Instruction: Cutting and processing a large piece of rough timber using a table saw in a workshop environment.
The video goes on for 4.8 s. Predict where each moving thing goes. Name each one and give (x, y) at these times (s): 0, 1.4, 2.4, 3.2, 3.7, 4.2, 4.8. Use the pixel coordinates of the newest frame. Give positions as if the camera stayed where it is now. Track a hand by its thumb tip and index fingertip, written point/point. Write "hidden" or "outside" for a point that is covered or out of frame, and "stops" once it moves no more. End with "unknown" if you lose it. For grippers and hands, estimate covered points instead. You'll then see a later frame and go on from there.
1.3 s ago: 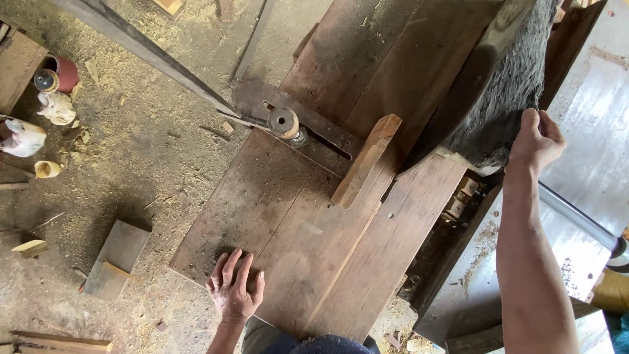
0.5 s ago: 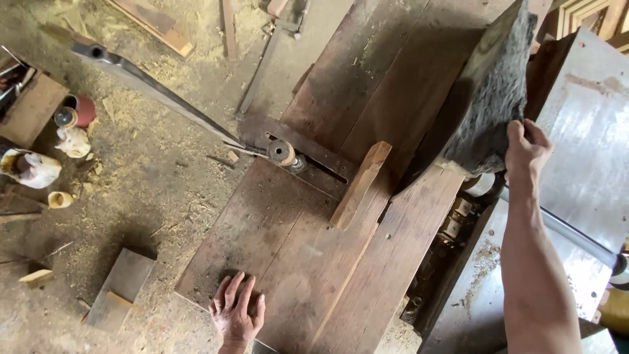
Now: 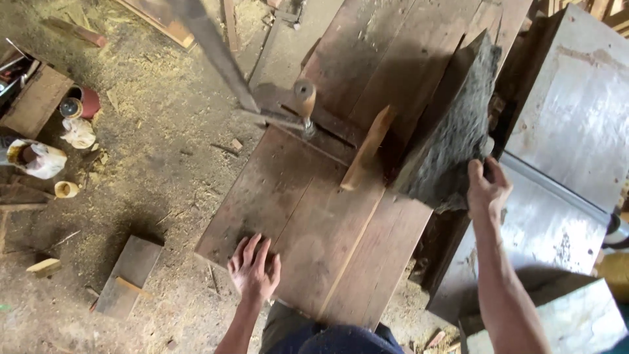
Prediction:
dark rough bark-covered timber: (452, 133) (374, 290) (386, 298) (377, 291) (371, 287) (382, 294) (375, 319)
pale grey-green sawn wood slab: (565, 323) (565, 323) (565, 323) (542, 316) (543, 327) stops
left hand: (278, 255)/(271, 242) outside/(330, 322) (319, 334)/(320, 295) unknown
right hand: (476, 164)/(488, 158) (385, 342)/(407, 321) (392, 335)/(379, 323) outside/(490, 337) (409, 314)/(399, 309) (442, 291)/(406, 274) (447, 338)/(416, 329)

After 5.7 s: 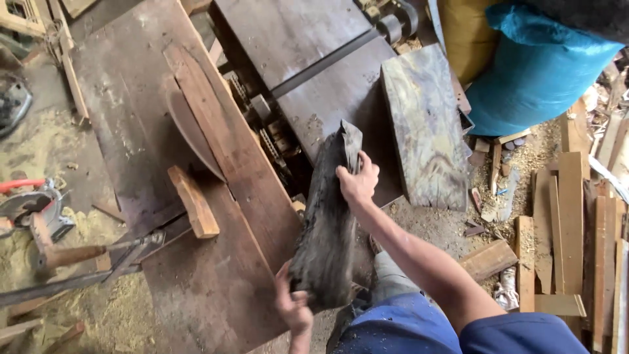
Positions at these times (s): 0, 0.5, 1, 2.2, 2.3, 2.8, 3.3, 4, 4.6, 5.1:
dark rough bark-covered timber: (329, 218) (349, 131) (342, 107) (314, 24) (313, 21) outside outside outside (338, 131) (349, 149)
left hand: (301, 289)/(292, 265) (344, 190)/(321, 184) (336, 160)/(316, 155) (298, 69)/(282, 65) (298, 65)/(281, 61) (297, 36)/(280, 35) (293, 19)/(277, 19) (291, 34)/(274, 37) (344, 193)/(325, 190) (357, 194)/(335, 184)
right hand: (341, 170)/(359, 153) (346, 144)/(362, 115) (340, 151)/(342, 128) (302, 60)/(307, 40) (301, 55)/(305, 36) (299, 27)/(300, 12) (294, 13)/outside (295, 24)/(295, 6) (350, 174)/(349, 149) (339, 142)/(338, 120)

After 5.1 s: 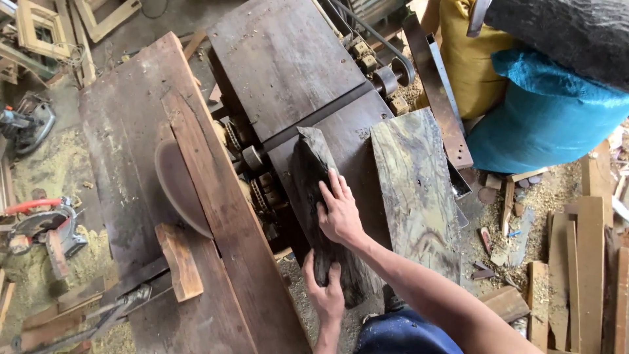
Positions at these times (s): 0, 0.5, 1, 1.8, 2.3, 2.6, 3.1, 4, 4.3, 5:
dark rough bark-covered timber: (329, 214) (303, 157) (294, 129) (277, 88) (271, 70) (267, 62) (272, 73) (318, 158) (312, 143) (291, 103)
left hand: (335, 265)/(314, 251) (307, 196)/(285, 190) (294, 166)/(275, 161) (274, 106)/(259, 104) (266, 82)/(252, 80) (261, 72)/(248, 71) (268, 108)/(254, 99) (316, 202)/(298, 191) (310, 183)/(292, 174) (287, 135)/(273, 129)
right hand: (320, 205)/(320, 183) (294, 151)/(295, 131) (286, 126)/(289, 106) (266, 72)/(270, 53) (258, 50)/(262, 40) (253, 39)/(259, 32) (262, 64)/(266, 42) (308, 153)/(313, 129) (302, 137)/(307, 115) (283, 93)/(288, 72)

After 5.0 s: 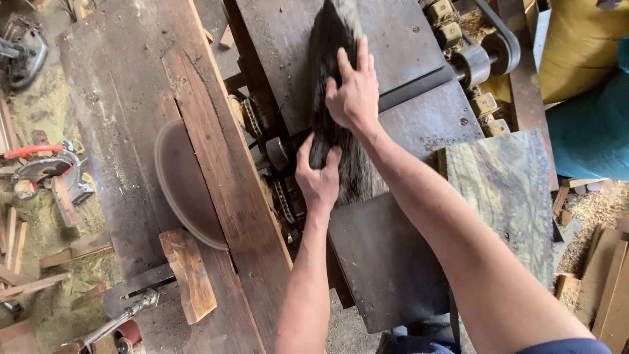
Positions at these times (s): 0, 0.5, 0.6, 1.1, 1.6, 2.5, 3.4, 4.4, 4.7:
dark rough bark-covered timber: (341, 98) (334, 59) (333, 54) (328, 34) (340, 99) (376, 295) (419, 290) outside outside
left hand: (333, 149)/(313, 134) (329, 90)/(307, 82) (327, 81)/(306, 71) (321, 46)/(299, 39) (348, 157)/(324, 140) outside/(365, 352) outside/(369, 341) outside outside
right hand: (331, 80)/(341, 49) (322, 26)/(332, 2) (323, 15)/outside outside/(323, 1) (334, 100)/(337, 55) outside/(421, 312) (449, 331)/(431, 325) outside outside

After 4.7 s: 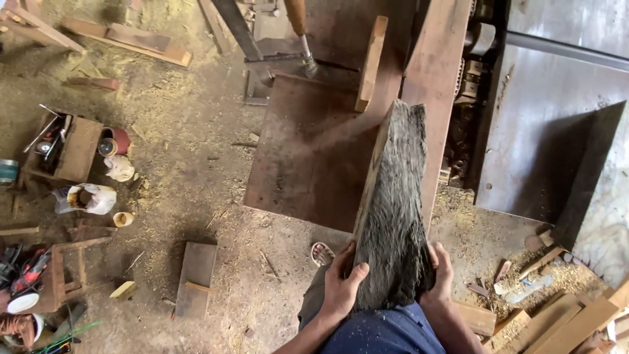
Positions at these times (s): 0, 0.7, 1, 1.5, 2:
dark rough bark-covered timber: (393, 206) (388, 157) (387, 153) (388, 144) (387, 140)
left hand: (364, 265)/(354, 243) (356, 211)/(349, 198) (360, 207)/(352, 195) (359, 198)/(351, 186) (356, 194)/(353, 183)
right hand: (437, 245)/(418, 238) (409, 197)/(421, 182) (408, 192)/(420, 179) (411, 184)/(423, 171) (409, 180)/(419, 168)

